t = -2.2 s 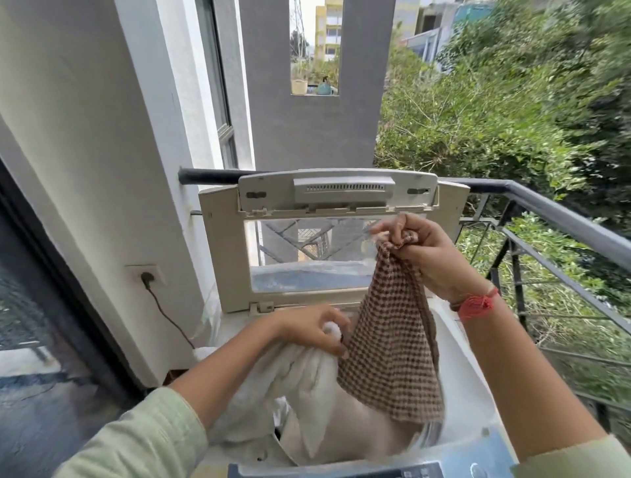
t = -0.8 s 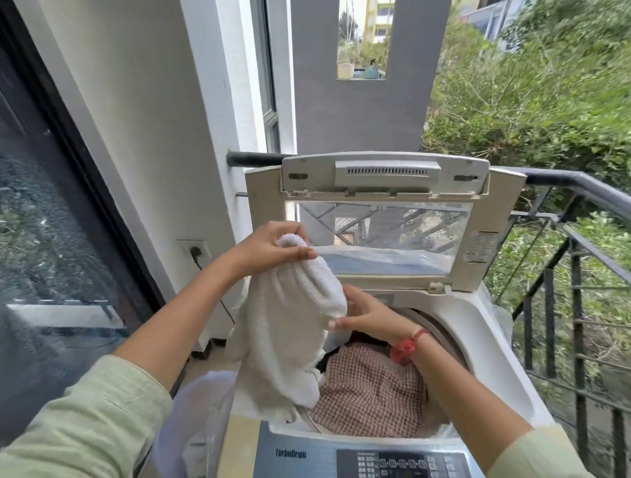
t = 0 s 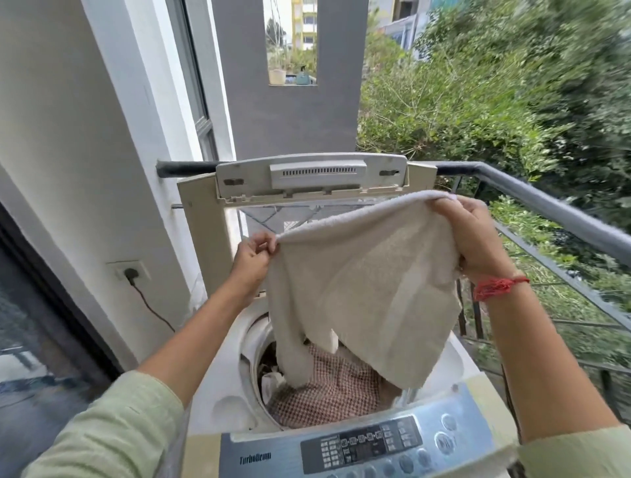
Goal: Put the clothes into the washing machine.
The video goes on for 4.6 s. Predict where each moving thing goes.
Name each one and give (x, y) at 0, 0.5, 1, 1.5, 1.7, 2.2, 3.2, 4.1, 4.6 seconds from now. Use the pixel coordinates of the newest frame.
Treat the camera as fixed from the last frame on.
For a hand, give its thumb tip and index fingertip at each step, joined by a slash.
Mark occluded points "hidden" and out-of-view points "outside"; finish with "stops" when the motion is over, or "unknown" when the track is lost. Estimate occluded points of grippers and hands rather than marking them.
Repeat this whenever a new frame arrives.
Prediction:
white towel: (365, 286) (373, 293) (325, 318) (339, 363) (328, 376) (323, 391) stops
left hand: (272, 253)/(277, 250) (332, 290)/(311, 259) (236, 262)/(244, 269) (279, 394)/(270, 396) (293, 407)/(278, 407) (292, 431)/(289, 385) (25, 409)/(25, 398) outside/(145, 471) (159, 476)/(164, 474)
right hand: (427, 199)/(416, 207) (402, 192)/(380, 214) (412, 252)/(413, 244) (397, 384)/(396, 379) (370, 381)/(384, 392) (364, 413)/(354, 383) (121, 374)/(121, 355) (189, 476)/(202, 464) (208, 477)/(219, 464)

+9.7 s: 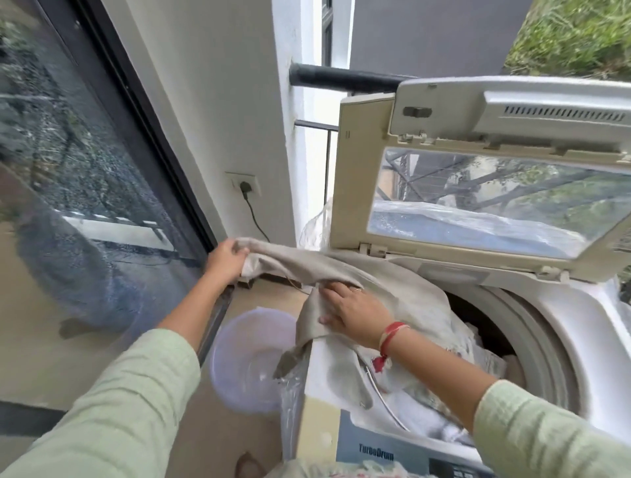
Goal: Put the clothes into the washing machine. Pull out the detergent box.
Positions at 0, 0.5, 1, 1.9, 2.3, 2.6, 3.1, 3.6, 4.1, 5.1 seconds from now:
beige trousers: (380, 306) (379, 315) (456, 348) (435, 377) (429, 372) (442, 371) (453, 373) stops
left hand: (247, 256)/(243, 259) (251, 271)/(247, 272) (379, 324)/(382, 312) (394, 416)/(403, 353) (401, 412)/(406, 349) (424, 397)/(411, 359) (405, 331)/(407, 323) (126, 413)/(134, 401) (173, 385)/(182, 380) (427, 297)/(418, 290)
right hand: (321, 314)/(323, 288) (348, 294)/(352, 299) (506, 388)/(506, 380) (468, 413)/(439, 361) (464, 395)/(441, 354) (467, 402)/(452, 367) (467, 389)/(461, 360) (351, 389)/(348, 371) (367, 402)/(361, 388) (508, 327)/(509, 311)

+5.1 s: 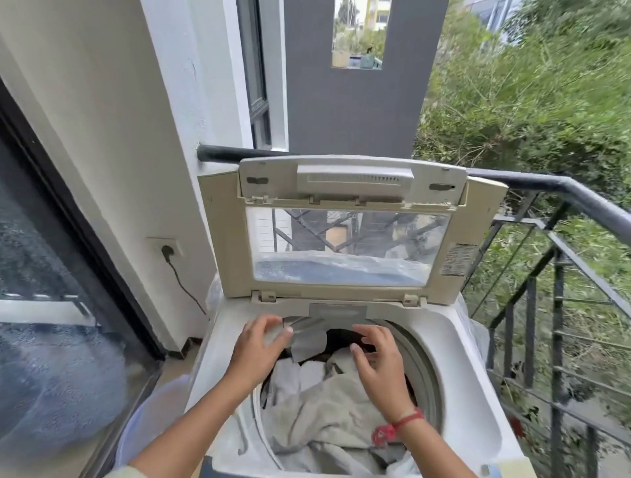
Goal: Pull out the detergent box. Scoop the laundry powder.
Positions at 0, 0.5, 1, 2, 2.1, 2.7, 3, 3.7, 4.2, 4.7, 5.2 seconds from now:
left hand: (288, 328)/(283, 323) (301, 301)/(297, 271) (294, 325)/(299, 277) (291, 315)/(299, 269) (291, 315)/(299, 269) (292, 317)/(298, 269) (294, 318)/(299, 271) (295, 331)/(287, 290) outside unknown
right hand: (353, 345)/(349, 330) (341, 315)/(343, 318) (348, 319)/(339, 311) (343, 307)/(343, 322) (346, 314)/(346, 328) (345, 322)/(343, 331) (346, 322)/(345, 330) (345, 358)/(348, 351) outside unknown

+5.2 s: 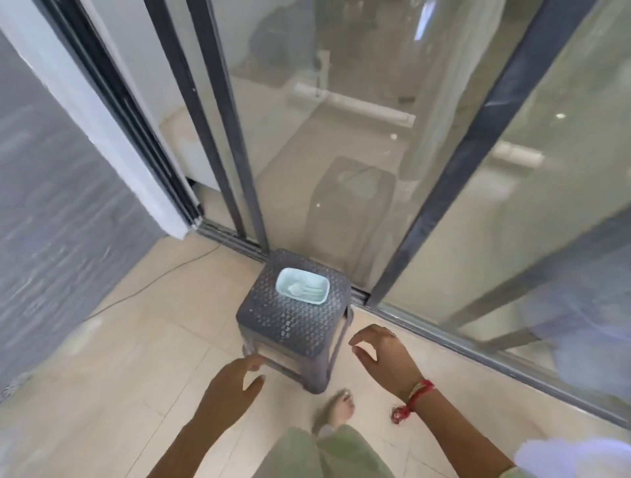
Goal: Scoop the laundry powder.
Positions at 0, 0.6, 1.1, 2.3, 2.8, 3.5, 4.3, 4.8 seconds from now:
small pale green scoop: (301, 290) (301, 290) (298, 287) (318, 279) (296, 290) (306, 285) (353, 291) outside
left hand: (263, 378)/(266, 363) (275, 304)/(273, 285) (284, 298)/(284, 263) (286, 297)/(287, 267) (282, 300)/(285, 269) (281, 298)/(280, 264) (308, 288)/(310, 263) outside
right hand: (358, 347)/(350, 344) (311, 287)/(310, 281) (313, 298)/(308, 293) (326, 296)/(320, 290) (307, 287)/(303, 291) (313, 290)/(312, 288) (365, 314)/(360, 311) outside

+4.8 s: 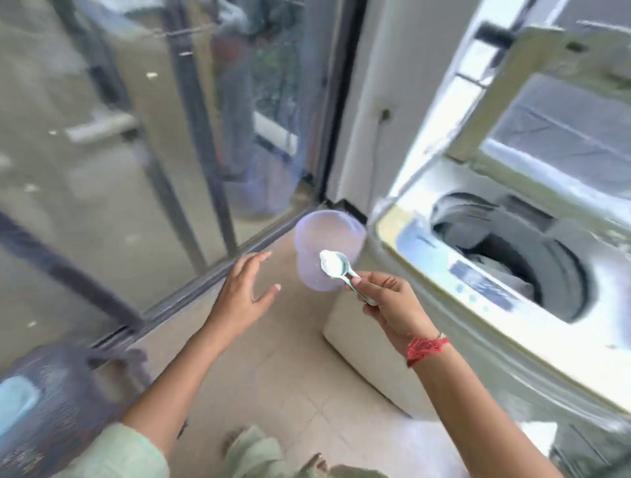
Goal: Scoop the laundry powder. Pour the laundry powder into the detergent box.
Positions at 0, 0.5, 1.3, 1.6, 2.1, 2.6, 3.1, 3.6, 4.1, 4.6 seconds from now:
small pale green scoop: (338, 267) (507, 247) (568, 215) (545, 211) (547, 205) (551, 202) (554, 212) (597, 244) (565, 238) (543, 240)
left hand: (278, 286)/(270, 257) (432, 232)/(425, 211) (498, 203)/(499, 190) (500, 205)/(493, 196) (502, 210)/(494, 206) (500, 211)/(493, 209) (500, 212)/(493, 207) (506, 215)/(503, 206) (506, 211)/(499, 206) (510, 201)/(493, 201)
right hand: (348, 283)/(341, 289) (515, 262)/(512, 257) (569, 225)/(568, 220) (552, 218)/(550, 216) (563, 214)/(557, 210) (567, 211)/(563, 208) (569, 223)/(566, 223) (578, 252)/(588, 243) (541, 234)/(547, 236) (550, 224)/(545, 235)

